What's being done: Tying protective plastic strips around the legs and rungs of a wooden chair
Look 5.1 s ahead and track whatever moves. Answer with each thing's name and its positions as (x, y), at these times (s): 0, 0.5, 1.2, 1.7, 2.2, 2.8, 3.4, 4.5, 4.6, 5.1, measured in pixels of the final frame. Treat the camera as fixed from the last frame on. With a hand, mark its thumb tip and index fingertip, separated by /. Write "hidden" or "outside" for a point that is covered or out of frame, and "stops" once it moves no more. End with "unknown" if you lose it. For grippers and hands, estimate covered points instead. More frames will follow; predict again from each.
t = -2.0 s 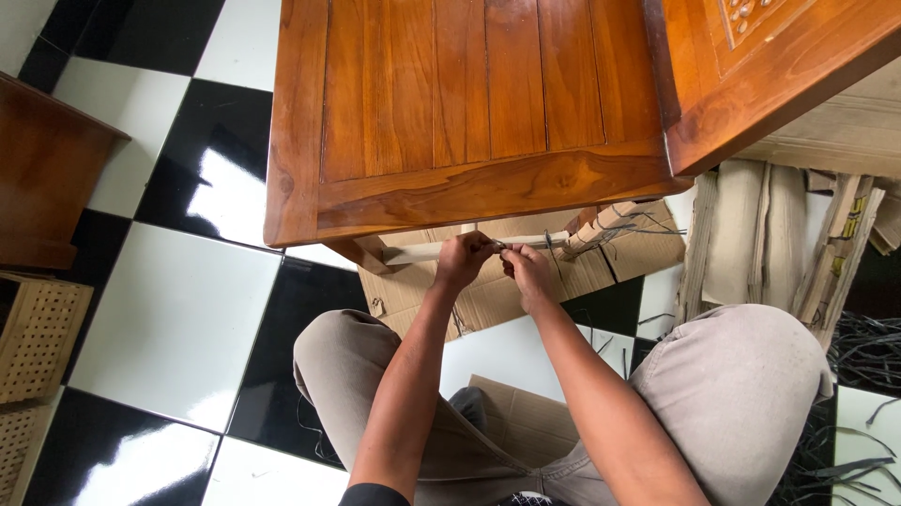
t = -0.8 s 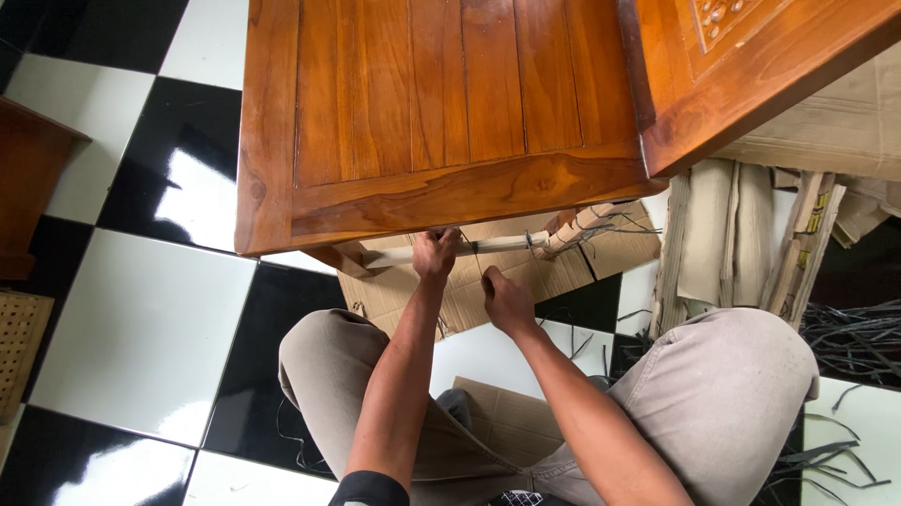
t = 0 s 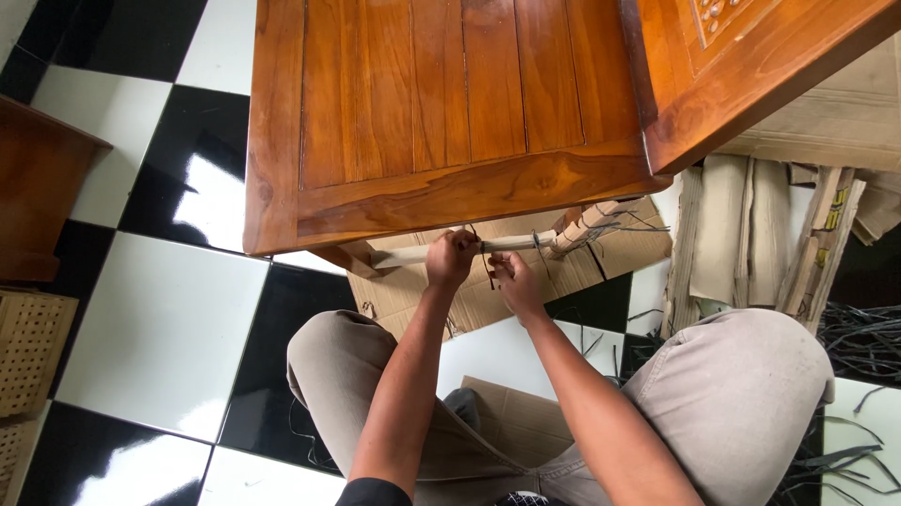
varnished wooden chair: (467, 112) (467, 112) (467, 112) (467, 112) (467, 112) (467, 112) (467, 112) (467, 112) (467, 112) (454, 98)
left hand: (475, 250)/(476, 242) (482, 252)/(485, 242) (483, 251)/(485, 247) (482, 252)/(483, 249) (478, 250)/(479, 245) (482, 253)/(485, 250) (473, 245)/(473, 243) (466, 221)/(469, 213) (458, 214)/(456, 208) (327, 237)/(310, 246)
right hand: (498, 265)/(491, 257) (483, 267)/(480, 257) (494, 250)/(491, 248) (492, 251)/(487, 249) (489, 255)/(488, 254) (491, 254)/(489, 257) (493, 263)/(492, 267) (583, 227)/(592, 227) (606, 216)/(631, 212) (606, 187)/(632, 180)

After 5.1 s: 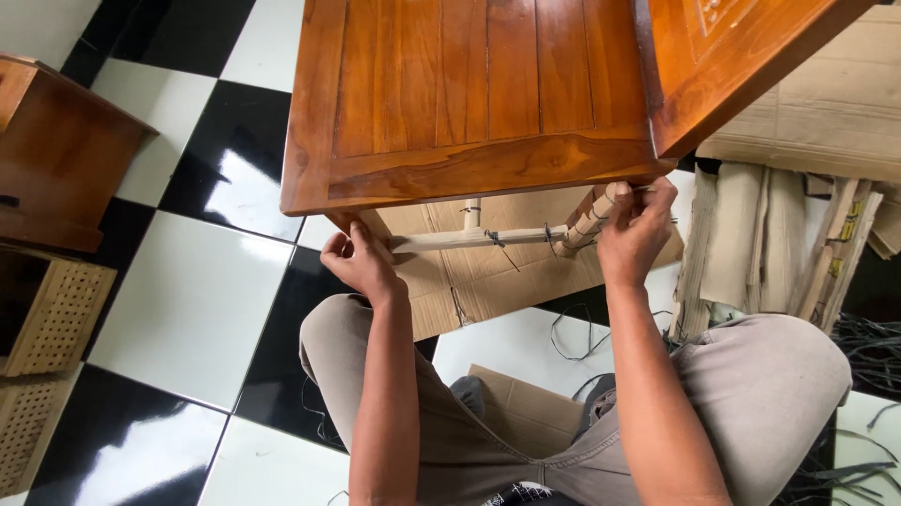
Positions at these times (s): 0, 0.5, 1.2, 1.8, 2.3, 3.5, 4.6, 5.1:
varnished wooden chair: (489, 93) (489, 84) (443, 76) (459, 94) (473, 97) stops
flat cardboard sheet: (504, 259) (501, 251) (486, 238) (481, 249) (496, 236) stops
black plastic strip: (555, 335) (555, 335) (555, 335) (555, 335) (532, 330) (508, 289) (515, 258) (497, 279)
left hand: (356, 221)/(340, 230) (376, 230)/(345, 219) (384, 239)/(363, 193) (392, 265)/(396, 234) (438, 266)/(442, 279) (512, 294)/(515, 293) (491, 243)/(493, 229) (484, 232)/(475, 244)
right hand: (621, 184)/(645, 179) (639, 165)/(653, 160) (647, 123)/(662, 114) (665, 114)/(677, 90) (523, 320)/(533, 322) (507, 276)/(512, 282) (533, 259)/(530, 271) (514, 248)/(509, 250)

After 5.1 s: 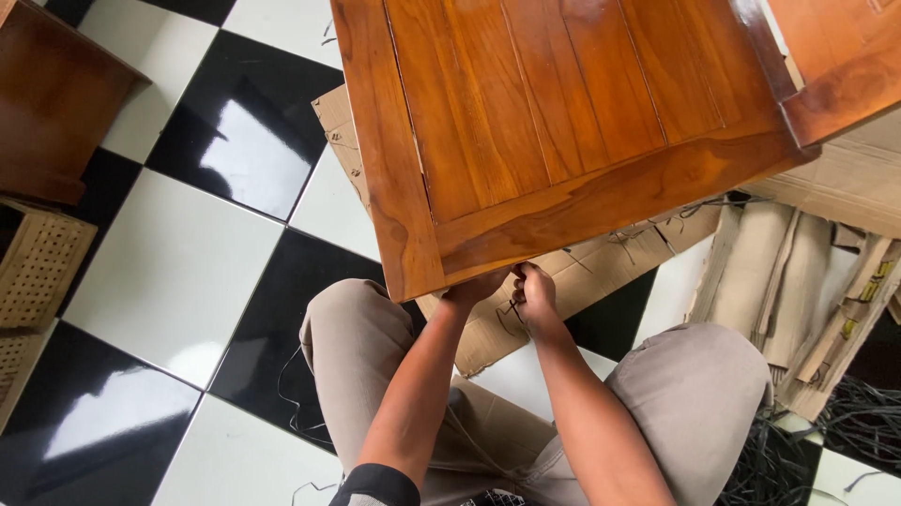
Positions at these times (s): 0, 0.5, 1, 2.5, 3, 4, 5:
black plastic strip: (510, 302) (506, 302) (511, 303) hidden hidden (515, 274) (518, 264)
left hand: (496, 245)/(484, 256) (492, 250)/(484, 254) (439, 270)/(436, 266) (508, 250)/(509, 239) (511, 248)/(503, 247) (503, 245)/(504, 236) (508, 262)/(511, 269)
right hand: (522, 262)/(517, 263) (509, 266)/(519, 273) (512, 266)/(523, 272) (529, 234)/(526, 229) (546, 230)/(540, 228) (506, 276)/(513, 259) (515, 273)/(511, 286)

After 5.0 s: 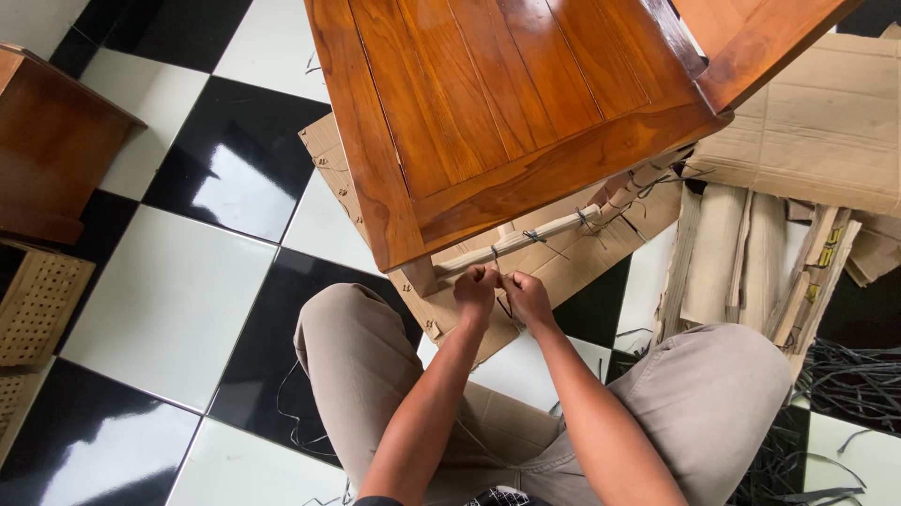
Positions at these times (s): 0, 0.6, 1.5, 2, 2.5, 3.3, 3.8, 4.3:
left hand: (494, 268)/(497, 276) (505, 283)/(503, 283) (494, 268)/(502, 264) (484, 251)/(484, 255) (487, 254)/(491, 262) (491, 267)/(487, 267) (467, 257)/(460, 249) (465, 264)/(467, 260)
right hand: (501, 278)/(498, 291) (508, 270)/(507, 266) (495, 268)/(491, 263) (497, 260)/(494, 265) (497, 260)/(504, 261) (502, 257)/(495, 262) (511, 266)/(510, 271) (512, 268)/(512, 273)

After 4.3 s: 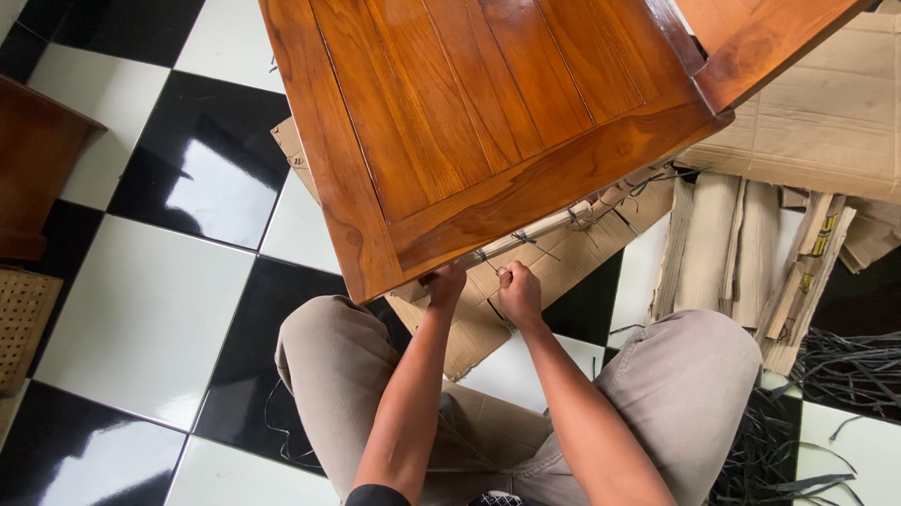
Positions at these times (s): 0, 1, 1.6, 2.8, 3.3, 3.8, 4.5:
left hand: (455, 265)/(456, 260) (465, 259)/(476, 245) (472, 260)/(472, 255) (461, 260)/(472, 248) (477, 253)/(476, 250) (456, 256)/(456, 242) (463, 240)/(458, 244)
right hand: (502, 270)/(502, 274) (482, 257)/(478, 256) (485, 255)/(486, 255) (483, 261)/(479, 260) (486, 258)/(480, 256) (490, 270)/(489, 272) (495, 284)/(497, 290)

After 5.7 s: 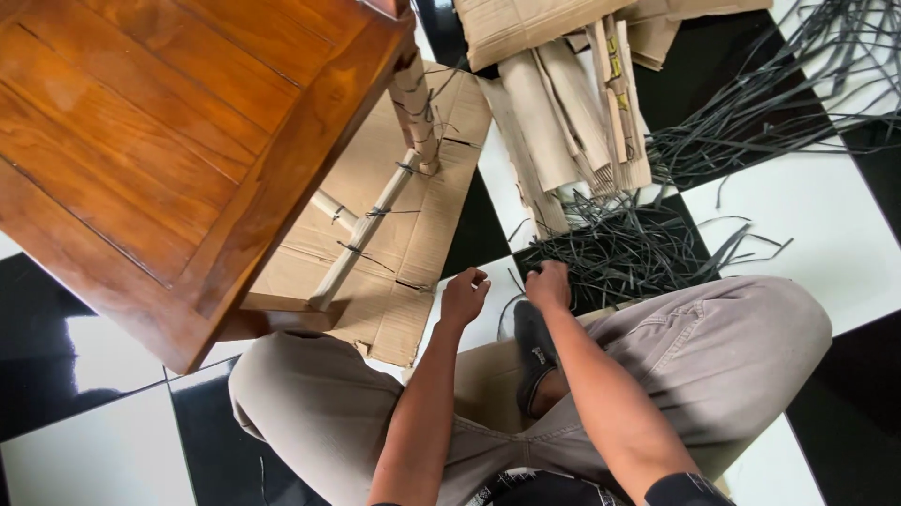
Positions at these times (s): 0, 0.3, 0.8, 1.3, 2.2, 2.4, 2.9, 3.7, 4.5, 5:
black plastic strip: hidden (564, 249) (518, 236) (455, 267) (434, 268) (421, 278) (389, 301) (373, 315) (371, 310) (358, 300)
left hand: (487, 283)/(485, 279) (485, 286)/(483, 281) (478, 273)/(477, 270) (456, 262)/(454, 260) (440, 274)/(440, 271) (433, 287)/(432, 282) (360, 294)/(335, 273) (349, 299)/(348, 296) (340, 284)/(342, 292) (329, 281)/(332, 290)
right hand: (532, 273)/(541, 266) (562, 260)/(569, 250) (516, 255)/(512, 240) (456, 279)/(455, 275) (430, 262)/(434, 255) (417, 266)/(422, 265) (383, 307)/(389, 300) (337, 289)/(340, 281) (343, 293)/(343, 284) (349, 296)/(346, 294)

